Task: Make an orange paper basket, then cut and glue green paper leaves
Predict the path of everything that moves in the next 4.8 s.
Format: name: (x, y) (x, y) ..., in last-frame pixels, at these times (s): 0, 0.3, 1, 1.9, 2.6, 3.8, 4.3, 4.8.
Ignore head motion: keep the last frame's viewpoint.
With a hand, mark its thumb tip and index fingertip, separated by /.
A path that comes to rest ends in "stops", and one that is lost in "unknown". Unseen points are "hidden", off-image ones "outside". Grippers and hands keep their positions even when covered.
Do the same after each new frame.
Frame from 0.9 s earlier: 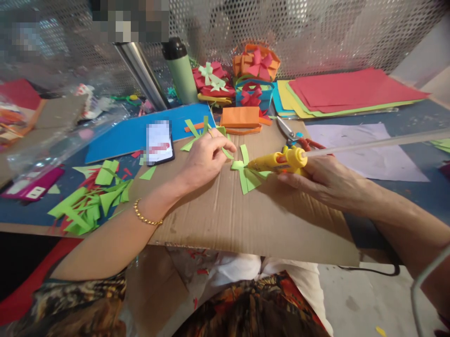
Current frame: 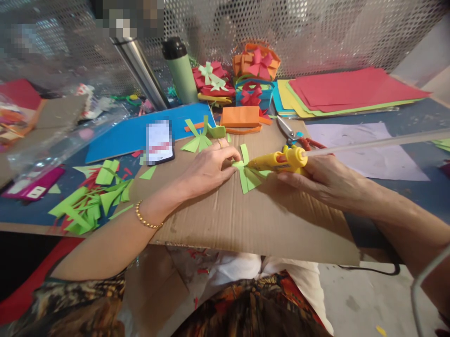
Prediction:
yellow hot glue gun: (283, 161) (283, 161) (283, 160) (283, 161) (282, 161) (282, 161) (283, 161) (292, 151)
left hand: (235, 165)/(238, 165) (236, 165)/(240, 165) (234, 165)/(236, 167) (236, 164)/(238, 168) (236, 167)/(236, 167) (236, 165)/(241, 168) (230, 153)/(238, 150) (228, 169)/(236, 169)
right hand: (277, 171)/(307, 180) (275, 171)/(308, 180) (278, 172)/(306, 180) (276, 172)/(306, 180) (275, 174)/(299, 182) (276, 172)/(305, 179) (275, 172)/(301, 181) (284, 163)/(310, 177)

